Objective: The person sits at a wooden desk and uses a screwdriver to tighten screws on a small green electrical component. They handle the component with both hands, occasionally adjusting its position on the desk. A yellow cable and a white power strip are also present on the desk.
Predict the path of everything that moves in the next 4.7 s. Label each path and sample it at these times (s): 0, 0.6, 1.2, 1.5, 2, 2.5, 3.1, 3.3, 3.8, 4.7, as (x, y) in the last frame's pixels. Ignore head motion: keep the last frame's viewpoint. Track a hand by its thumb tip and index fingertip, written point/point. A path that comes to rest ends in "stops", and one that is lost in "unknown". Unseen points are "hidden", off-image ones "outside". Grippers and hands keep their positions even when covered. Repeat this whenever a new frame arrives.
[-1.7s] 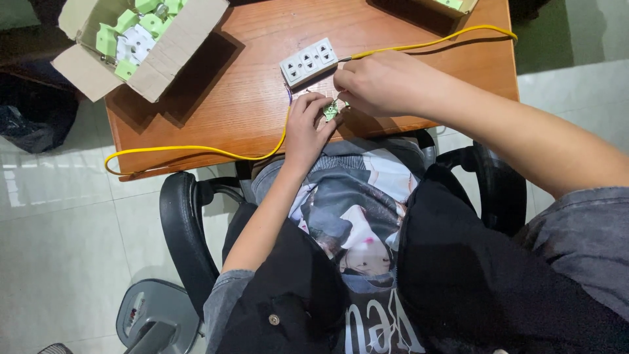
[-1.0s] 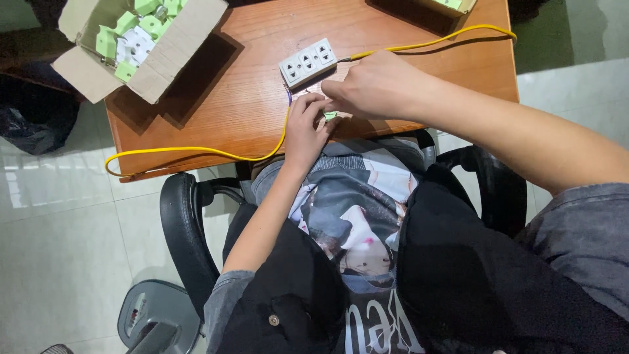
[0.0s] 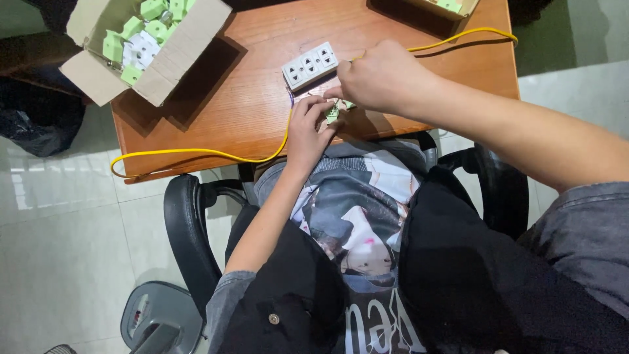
yellow and red screwdriver: (336, 103) hidden hidden hidden hidden hidden (334, 97) (349, 90) (399, 64) (364, 106)
green plug body with prongs: (332, 115) (332, 115) (332, 117) (332, 117) (329, 115) (327, 112) (326, 109) (326, 111) (324, 109) (320, 110)
left hand: (341, 120)/(332, 105) (340, 119)/(332, 104) (342, 121)/(332, 108) (341, 122)/(333, 107) (340, 115)/(328, 85) (328, 104)/(335, 100) (326, 116)/(319, 96) (327, 116)/(321, 104) (328, 118)/(303, 101) (327, 113)/(327, 103)
right hand: (329, 91)/(358, 77) (337, 100)/(346, 89) (336, 93)/(346, 91) (338, 111)/(338, 95) (333, 103)/(357, 96) (351, 97)/(344, 89) (335, 89)/(350, 79) (331, 98)/(348, 89) (395, 45)/(388, 53) (348, 131)/(345, 101)

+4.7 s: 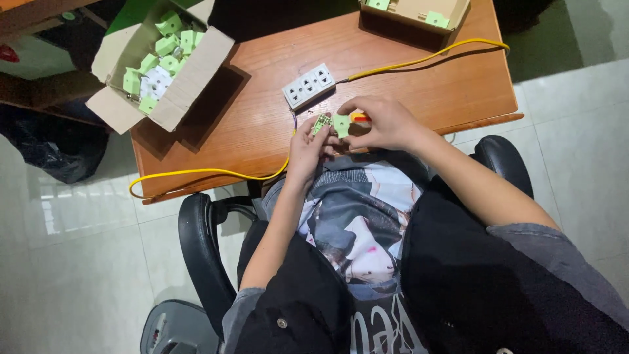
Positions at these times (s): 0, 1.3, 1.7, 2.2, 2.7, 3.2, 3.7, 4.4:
yellow and red screwdriver: (361, 118) (355, 128) (358, 123) (352, 129) (324, 115) (315, 113) (328, 138) (334, 149)
green plug body with prongs: (320, 124) (336, 133) (336, 131) (337, 135) (285, 140) (290, 137) (304, 140) (315, 143)
green plug cover: (341, 125) (338, 135) (339, 131) (339, 136) (287, 139) (291, 137) (305, 140) (316, 144)
left hand: (327, 126)/(328, 117) (341, 135)/(333, 123) (328, 129)/(332, 121) (332, 133)/(334, 120) (286, 144)/(281, 132) (293, 143)/(283, 130) (311, 148)/(301, 137) (316, 149)/(312, 139)
right hand: (348, 142)/(343, 113) (346, 146)/(335, 124) (346, 145)/(338, 120) (346, 145)/(335, 126) (318, 124)/(317, 116) (314, 118)/(321, 106) (312, 146)/(313, 142) (319, 156)/(320, 151)

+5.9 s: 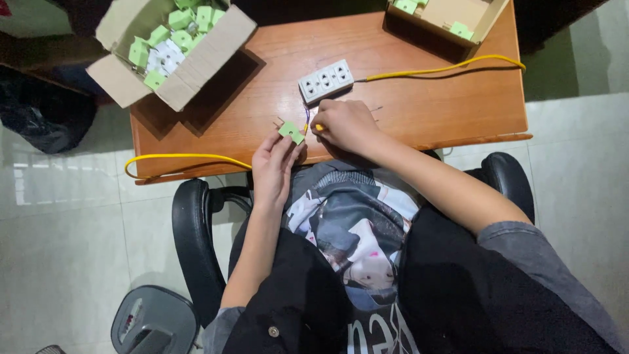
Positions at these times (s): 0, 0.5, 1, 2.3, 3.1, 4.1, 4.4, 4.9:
yellow and red screwdriver: (320, 128) (330, 125) (357, 126) (358, 129) (362, 135) (368, 131) (365, 130) (351, 137)
green plug body with prongs: (290, 132) (301, 134) (321, 133) (329, 126) (338, 135) (339, 134) (341, 131) (334, 125)
green plug cover: (291, 132) (303, 135) (323, 134) (330, 126) (339, 135) (341, 135) (343, 131) (336, 125)
left hand: (288, 137)/(286, 127) (304, 139)/(297, 121) (316, 140)/(316, 126) (325, 133)/(328, 124) (337, 146)/(333, 137) (334, 141)/(335, 130) (333, 138)/(332, 131) (341, 131)/(339, 127)
right hand: (318, 134)/(319, 128) (317, 131)/(317, 126) (336, 130)/(333, 124) (341, 125)/(339, 122) (349, 146)/(349, 138) (343, 145)/(346, 133) (344, 137)/(351, 128) (338, 135)/(345, 124)

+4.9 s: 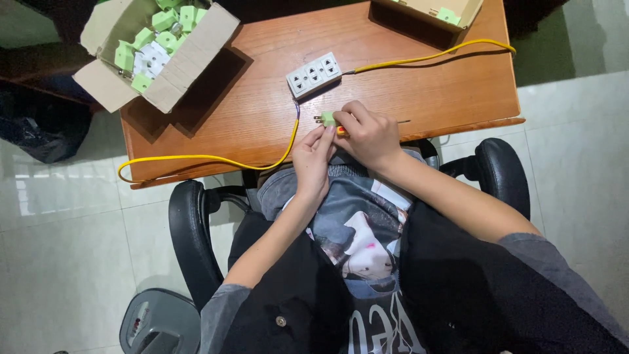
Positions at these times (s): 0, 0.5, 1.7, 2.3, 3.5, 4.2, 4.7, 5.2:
yellow and red screwdriver: (343, 130) (342, 147) (372, 127) (368, 129) (359, 131) (360, 116) (360, 118) (367, 115)
left hand: (333, 124)/(332, 120) (326, 124)/(326, 123) (326, 131)/(326, 123) (327, 131)/(327, 125) (326, 132)/(325, 128) (323, 118)/(316, 113) stops
right hand: (330, 129)/(336, 117) (333, 137)/(334, 128) (370, 130)/(372, 121) (366, 132)/(366, 126) (361, 138)/(371, 134) (358, 126)/(363, 108) (370, 117)/(386, 116) (370, 125)/(371, 104)

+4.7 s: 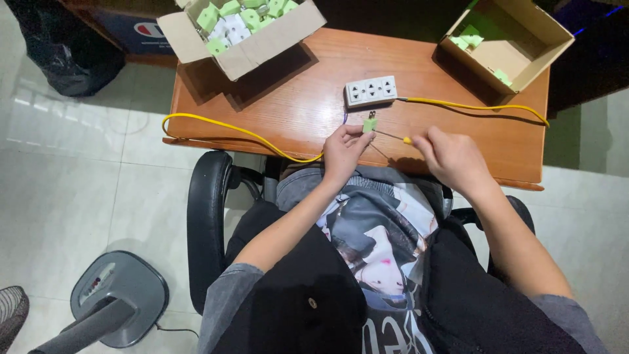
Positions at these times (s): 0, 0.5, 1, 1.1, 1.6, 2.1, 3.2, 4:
yellow and red screwdriver: (406, 141) (411, 140) (413, 143) (409, 145) (411, 148) (411, 152) (395, 146) (395, 146)
left hand: (372, 133)/(363, 126) (371, 136)/(364, 128) (371, 137)/(363, 129) (372, 137)/(364, 130) (369, 138)/(364, 132) (367, 141)/(362, 134) (372, 144)/(366, 136) (373, 147)/(366, 145)
right hand: (416, 142)/(431, 146) (412, 150)/(418, 131) (414, 146)/(421, 145) (419, 142)/(425, 155) (408, 162)/(415, 144) (412, 147)/(410, 161) (403, 157)/(401, 147) (400, 159)/(396, 147)

